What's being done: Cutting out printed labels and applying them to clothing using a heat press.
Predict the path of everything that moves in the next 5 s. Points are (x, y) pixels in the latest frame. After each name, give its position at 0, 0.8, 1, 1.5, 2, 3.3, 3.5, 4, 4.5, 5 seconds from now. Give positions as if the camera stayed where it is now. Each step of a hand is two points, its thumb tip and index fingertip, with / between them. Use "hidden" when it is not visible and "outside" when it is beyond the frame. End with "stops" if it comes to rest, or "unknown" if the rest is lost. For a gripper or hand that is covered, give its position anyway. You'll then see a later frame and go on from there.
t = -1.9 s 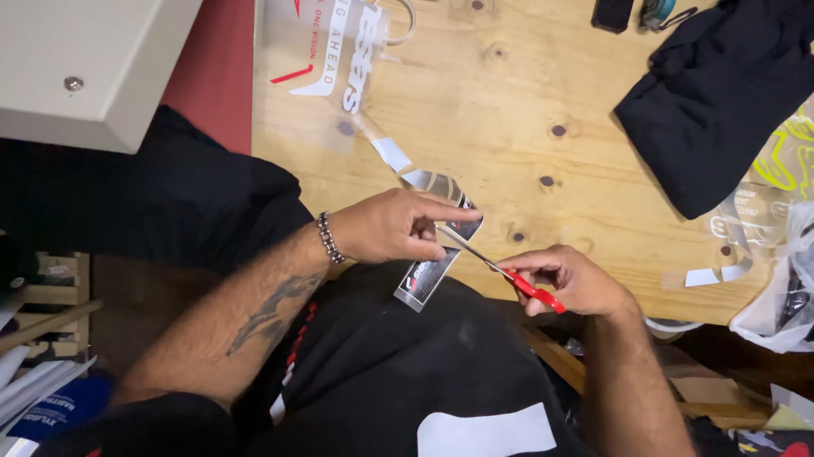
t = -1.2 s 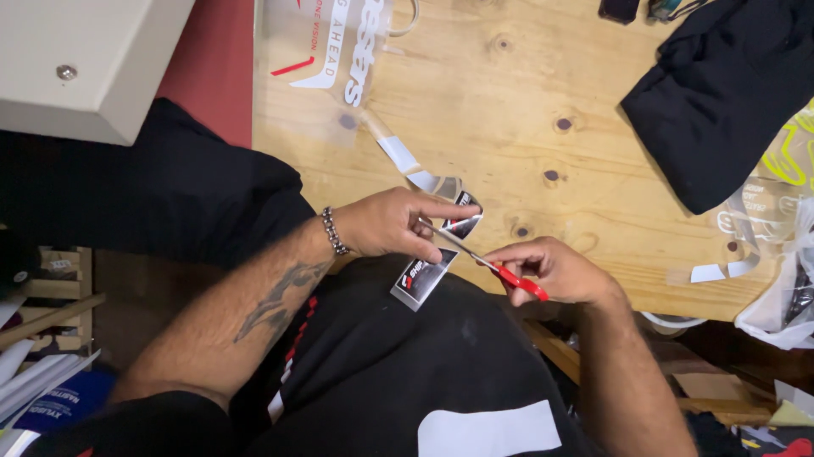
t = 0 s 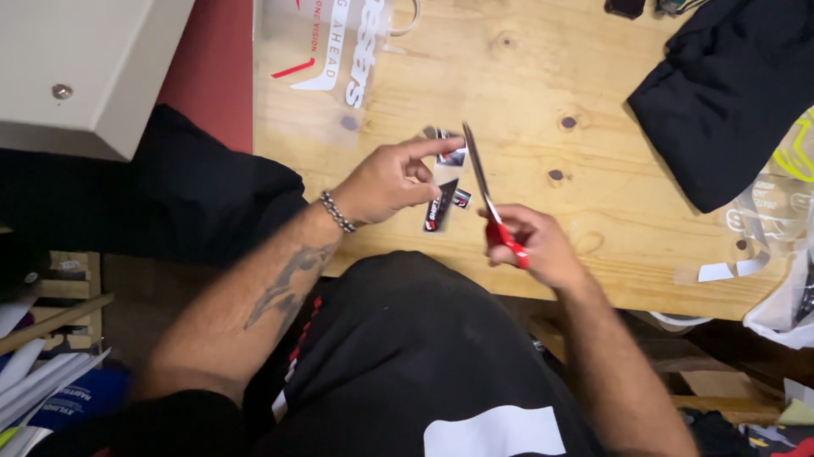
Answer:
red-handled scissors: (491, 209) (511, 257) (505, 258) (507, 261) (501, 258) (492, 191) (488, 210) (506, 248) (503, 245) (489, 239)
strip of black printed labels: (445, 171) (454, 212) (455, 218) (461, 225) (465, 222) (465, 189) (453, 184) (463, 210) (461, 211) (450, 206)
left hand: (436, 193)/(460, 144) (445, 237)/(485, 194) (444, 242)/(485, 200) (449, 251)/(490, 202) (448, 251)/(490, 199) (458, 203)/(473, 165) (444, 203)/(464, 157) (443, 230)/(490, 186) (442, 234)/(486, 174) (436, 226)/(464, 160)
right hand: (492, 259)/(482, 214) (533, 299)/(508, 258) (523, 303)/(499, 259) (528, 306)/(502, 260) (527, 301)/(497, 262) (464, 224)/(477, 194) (478, 252)/(480, 213) (519, 290)/(496, 247) (517, 287)/(494, 248) (501, 284)/(480, 242)

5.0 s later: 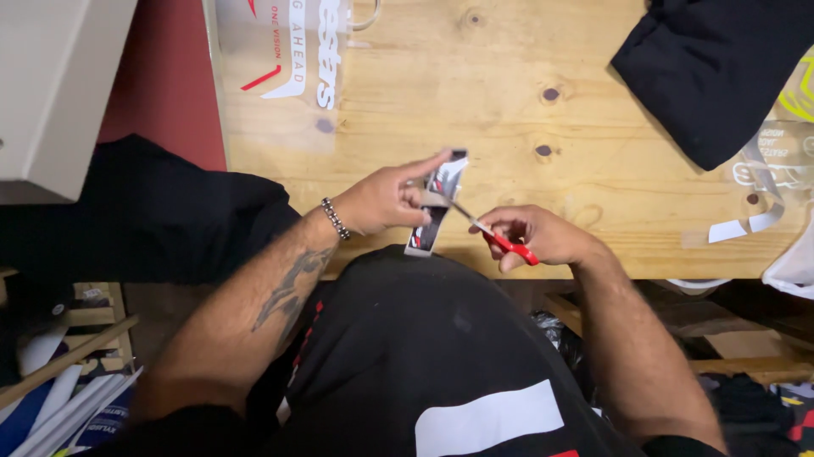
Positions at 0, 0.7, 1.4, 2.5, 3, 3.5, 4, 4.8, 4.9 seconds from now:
red-handled scissors: (483, 228) (482, 168) (506, 232) (520, 229) (513, 217) (517, 172) (545, 137) (501, 224) (500, 224)
strip of black printed labels: (438, 201) (446, 174) (446, 206) (460, 201) (440, 143) (443, 174) (479, 166) (461, 190) (460, 190)
left hand: (426, 223)/(447, 151) (444, 198)/(461, 147) (433, 237)/(477, 166) (458, 229)/(470, 150) (438, 160)/(436, 112) (443, 184)/(439, 115) (461, 193)/(463, 142) (443, 207)/(486, 147) (443, 207)/(486, 147)
right hand: (499, 274)/(475, 232) (452, 215)/(466, 176) (525, 280)/(494, 235) (527, 275)/(491, 232) (508, 261)/(489, 221) (487, 214)/(484, 180) (498, 169)/(515, 145) (509, 276)/(481, 224) (510, 276)/(482, 225)

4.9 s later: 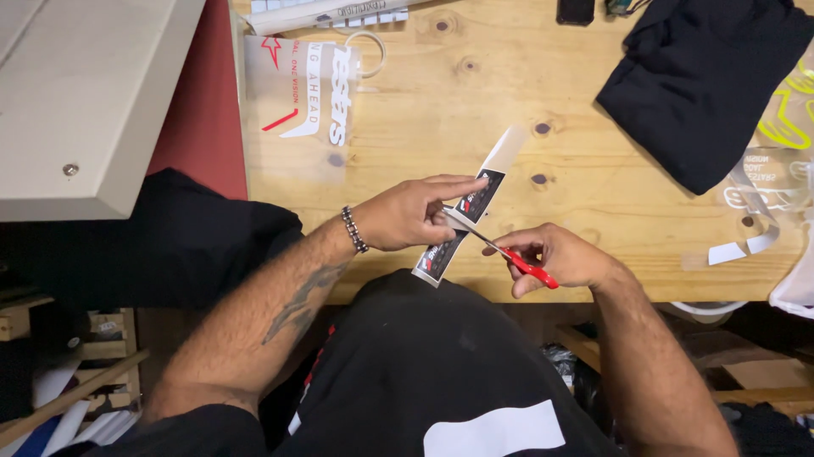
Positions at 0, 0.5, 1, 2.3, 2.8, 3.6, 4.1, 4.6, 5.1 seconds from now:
red-handled scissors: (501, 250) (497, 254) (494, 239) (464, 233) (550, 205) stops
strip of black printed labels: (463, 220) (460, 227) (423, 148) (412, 197) hidden hidden hidden hidden hidden
strip of black printed labels: (763, 234) (763, 234) (763, 234) (763, 234) (763, 234) (763, 234) (763, 234) (763, 234) (726, 243)
pile of cut labels: (498, 216) (498, 216) (498, 216) (498, 216) (449, 209) (431, 210) (401, 199) stops
left hand: (448, 236)/(486, 180) (447, 246)/(488, 187) (418, 167)/(417, 155) (421, 210)/(413, 181) (438, 233)/(448, 208) (423, 217)/(416, 214) (519, 249)/(512, 244) (509, 265)/(499, 262) (543, 261)/(536, 254)
right hand: (514, 301)/(486, 254) (511, 298)/(483, 257) (497, 280)/(484, 252) (464, 262)/(458, 245) (546, 240)/(566, 212) (441, 229)/(448, 192) (750, 326)/(739, 319) (694, 296)/(693, 297) (708, 274)/(710, 257)

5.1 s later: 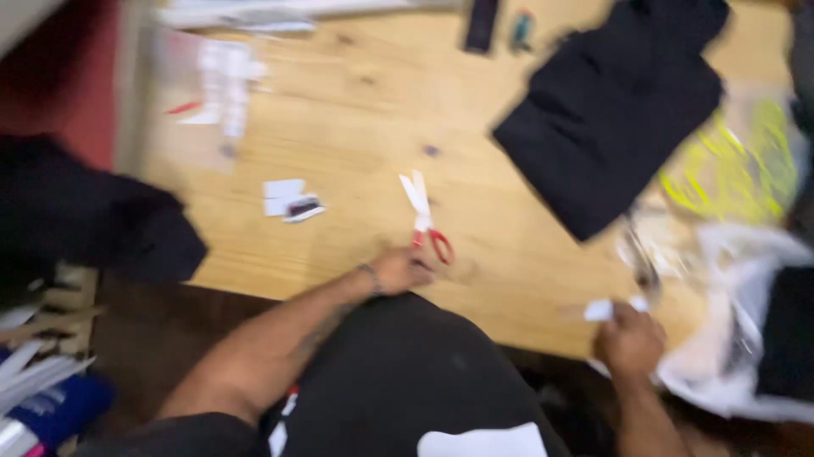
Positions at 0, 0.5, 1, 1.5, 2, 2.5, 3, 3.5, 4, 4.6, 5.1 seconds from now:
red-handled scissors: (424, 222) (424, 222) (424, 222) (438, 227) (411, 245) (353, 273) (358, 268) (372, 237) (399, 230) (400, 231) (368, 265)
strip of black printed labels: (640, 289) (543, 292) (408, 295) (297, 218) (257, 220) (296, 240) (296, 237) (307, 243) (268, 218) (331, 227) (260, 206)
left hand: (433, 282)/(430, 274) (347, 243)/(348, 241) (383, 313)/(408, 272) (277, 235)/(275, 225) (238, 222)/(255, 221) (287, 233)/(308, 225) (290, 224)/(313, 220) (310, 237)/(318, 239) (262, 209)/(272, 220) (299, 256)/(301, 252) (250, 209)/(260, 211)
right hand: (611, 321)/(616, 303) (530, 269)/(552, 254) unknown

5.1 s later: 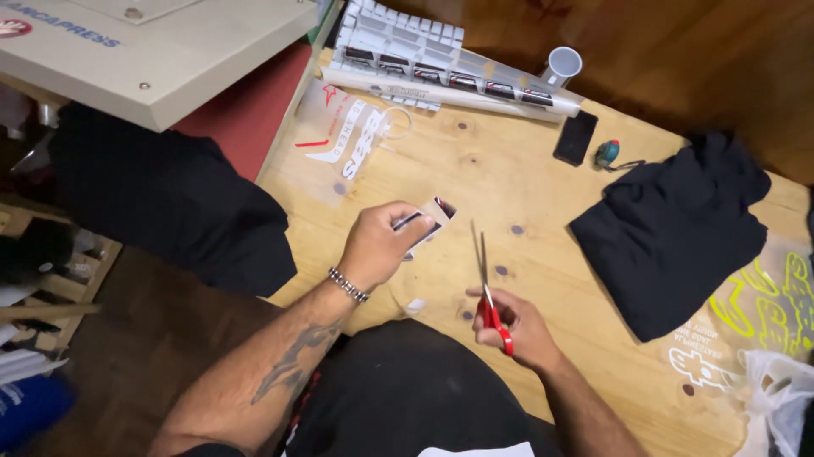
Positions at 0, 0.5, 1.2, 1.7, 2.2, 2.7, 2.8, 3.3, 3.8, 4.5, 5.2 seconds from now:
red-handled scissors: (487, 297) (476, 293) (479, 286) (516, 265) (473, 291) (464, 294) (464, 292) (531, 268) (469, 297) (480, 284) (477, 305)
strip of black printed labels: (424, 226) (462, 250) (451, 278) (431, 244) (460, 256) (454, 258) (454, 260) (445, 264) (454, 264) (445, 298) (453, 240)
left hand: (432, 224)/(428, 229) (458, 255)/(451, 257) (454, 276)/(443, 277) (420, 245)/(419, 249) (454, 248)/(452, 250) (451, 256)/(446, 257) (450, 258)/(446, 259) (436, 262)/(433, 264) (450, 262)/(448, 262) (457, 286)/(444, 288) (445, 244)/(443, 248)
right hand: (476, 337)/(471, 294) (471, 346)/(458, 300) (461, 328)/(461, 293) (483, 308)/(493, 285) (468, 346)/(456, 299) (455, 339)/(448, 304) (454, 334)/(452, 302) (498, 301)/(507, 279) (465, 348)/(453, 304) (460, 325)/(466, 300) (476, 353)/(464, 316)

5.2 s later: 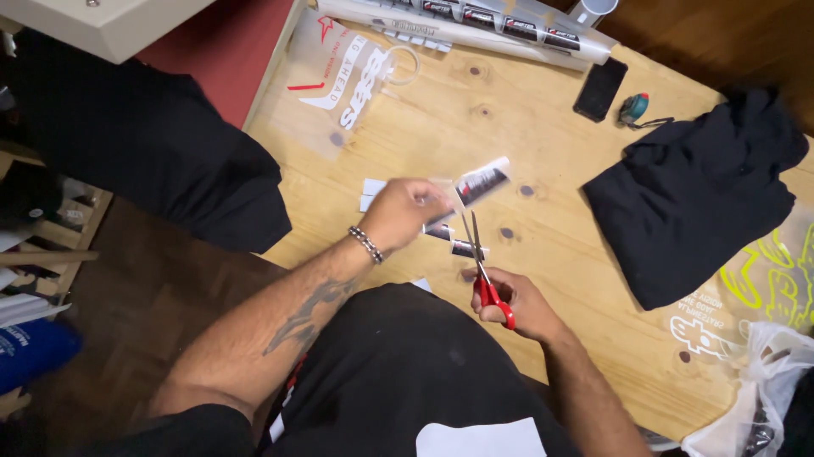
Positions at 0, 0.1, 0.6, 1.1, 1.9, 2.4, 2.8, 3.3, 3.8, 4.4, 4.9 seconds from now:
red-handled scissors: (481, 269) (479, 261) (473, 261) (541, 225) (466, 265) (443, 276) (507, 274) (558, 261) stops
strip of black printed labels: (458, 197) (466, 218) (455, 234) (462, 246) (455, 236) (412, 260) hidden hidden hidden hidden hidden
pile of cut labels: (373, 196) (373, 196) (373, 196) (373, 196) (373, 196) (373, 196) (393, 164) (441, 187) (452, 180) (483, 168) (452, 145)
left hand: (449, 202)/(447, 205) (457, 219)/(455, 222) (460, 232)/(456, 236) (459, 256)/(445, 257) (453, 237)/(450, 239) (428, 251)/(423, 257) (413, 227)/(397, 227) (407, 280)/(401, 231) (415, 268)/(417, 224) (431, 275)/(444, 227) (418, 268)/(412, 220)
right hand: (477, 317)/(465, 277) (476, 314)/(463, 273) (466, 305)/(459, 271) (498, 246)/(513, 229) (462, 309)/(453, 278) (439, 304)/(434, 292) (494, 299)/(511, 284) (516, 291)/(528, 270) (447, 282)/(463, 248) (449, 280)/(465, 243) (428, 268)/(444, 219)

